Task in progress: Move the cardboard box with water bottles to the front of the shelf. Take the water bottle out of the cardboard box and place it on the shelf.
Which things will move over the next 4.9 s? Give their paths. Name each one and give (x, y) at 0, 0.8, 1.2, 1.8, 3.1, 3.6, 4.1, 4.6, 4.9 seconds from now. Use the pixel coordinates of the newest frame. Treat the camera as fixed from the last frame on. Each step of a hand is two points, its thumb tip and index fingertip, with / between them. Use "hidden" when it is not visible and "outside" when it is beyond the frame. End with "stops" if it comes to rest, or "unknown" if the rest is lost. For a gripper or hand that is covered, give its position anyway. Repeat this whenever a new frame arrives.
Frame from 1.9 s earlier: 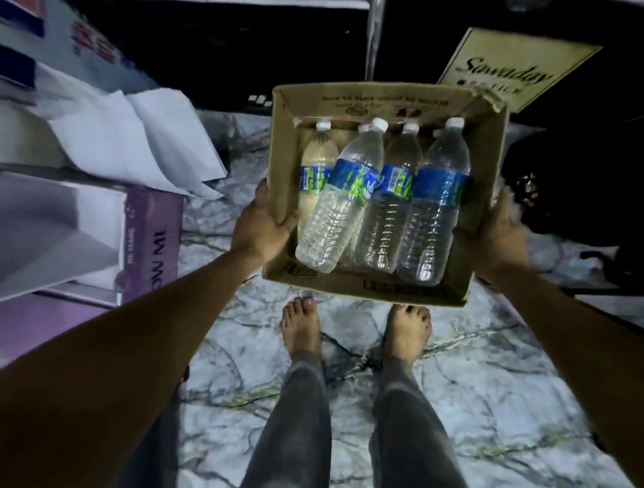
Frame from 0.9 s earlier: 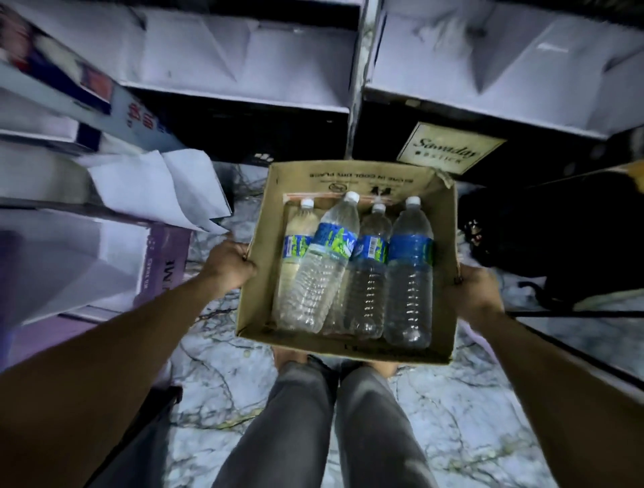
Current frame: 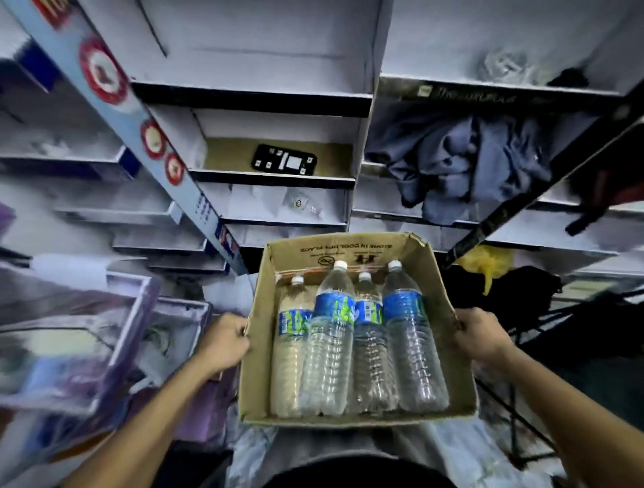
open cardboard box: (354, 330) (359, 337) (396, 390) outside outside outside outside outside outside
left hand: (243, 350)/(242, 352) (256, 382)/(263, 377) outside outside outside outside outside outside outside
right hand: (460, 341)/(443, 335) (446, 325)/(456, 335) (458, 327)/(460, 332) (421, 462)/(416, 457) outside (324, 446)/(326, 446) (303, 452)/(314, 441) (303, 453)/(297, 447) (307, 463)/(299, 463)

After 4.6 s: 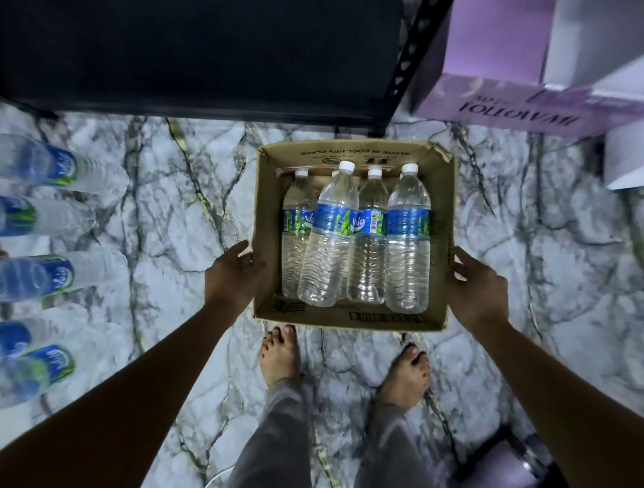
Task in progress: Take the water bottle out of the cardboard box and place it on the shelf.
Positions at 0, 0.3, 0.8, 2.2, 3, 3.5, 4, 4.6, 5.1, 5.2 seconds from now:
clear water bottle with blue label: (330, 236) (330, 236) (335, 233) (309, 239) hidden hidden hidden hidden hidden hidden
clear water bottle with blue label: (408, 239) (408, 239) (406, 237) (386, 249) hidden hidden hidden hidden hidden hidden
left hand: (261, 259)/(249, 241) (266, 263)/(266, 247) (355, 256)/(317, 214) (334, 252)/(300, 222) unknown
right hand: (447, 261)/(447, 248) (442, 271)/(434, 253) (379, 251)/(422, 213) (364, 256)/(399, 201) unknown

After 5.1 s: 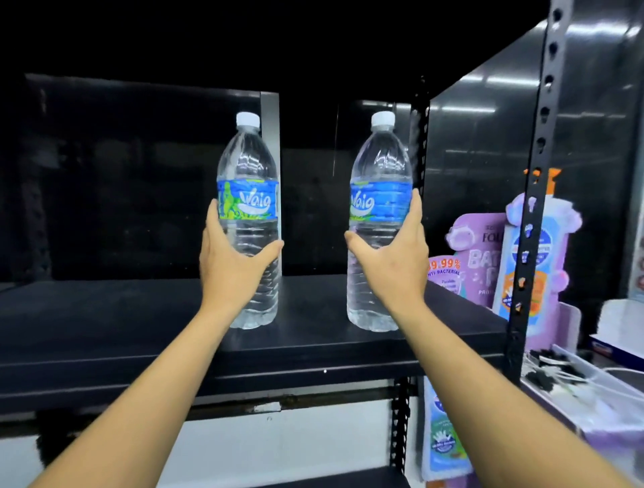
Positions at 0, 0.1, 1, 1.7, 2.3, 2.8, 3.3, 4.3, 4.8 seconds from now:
clear water bottle with blue label: (379, 223) (378, 227) (377, 225) (376, 222) (376, 223) (370, 222) (353, 219) (344, 221) (344, 221)
left hand: (282, 242)/(215, 199) (280, 242)/(212, 202) (322, 250)/(317, 246) (349, 267)/(348, 247) (355, 272)/(346, 256) (354, 323)/(342, 318) (354, 324)/(341, 318) (274, 278)/(275, 267) (238, 265)/(221, 253)
right hand: (350, 232)/(417, 189) (348, 233)/(415, 191) (392, 242)/(416, 228) (385, 254)/(393, 246) (370, 266)/(375, 241) (358, 267)/(371, 249) (341, 256)/(354, 250) (325, 252)/(339, 246) (259, 260)/(264, 250)

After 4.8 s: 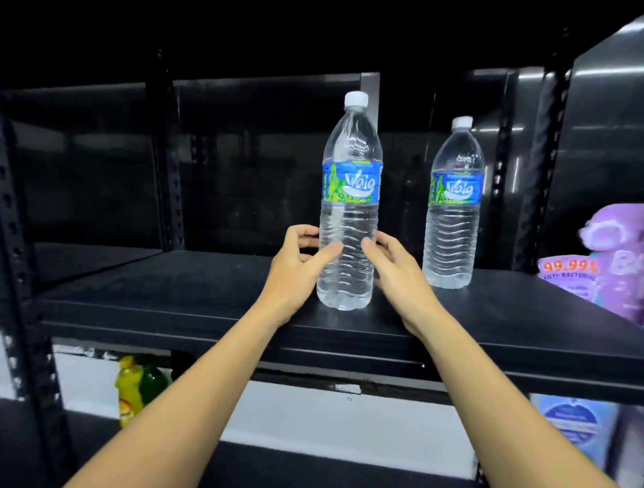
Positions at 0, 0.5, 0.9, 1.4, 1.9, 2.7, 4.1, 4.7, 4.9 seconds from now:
clear water bottle with blue label: (350, 204) (353, 202) (354, 202) (388, 203) (498, 208) (494, 206) (477, 204) stops
left hand: (340, 244)/(323, 232) (336, 246)/(331, 226) (339, 251)/(330, 218) (372, 257)/(363, 226) (489, 266)/(456, 237) (420, 305)/(406, 300) (423, 307)/(409, 298) (454, 339)/(444, 316) (515, 456)/(503, 412)
right hand: (362, 240)/(363, 232) (348, 253)/(369, 226) (346, 262)/(371, 227) (385, 266)/(397, 226) (479, 297)/(506, 234) (466, 287)/(512, 244) (451, 275)/(502, 221) (523, 337)/(540, 310) (573, 440)/(581, 404)

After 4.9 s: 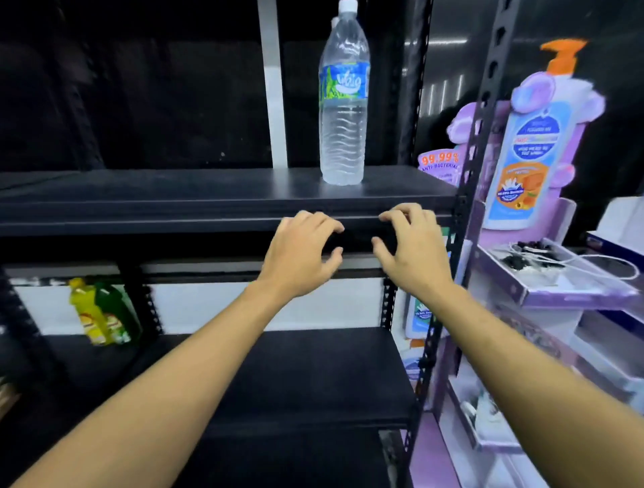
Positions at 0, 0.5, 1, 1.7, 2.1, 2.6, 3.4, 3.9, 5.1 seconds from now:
left hand: (339, 250)/(338, 231) outside/(362, 468) outside outside outside outside outside outside outside
right hand: (377, 240)/(386, 221) (433, 478)/(430, 448) outside outside outside outside outside outside outside

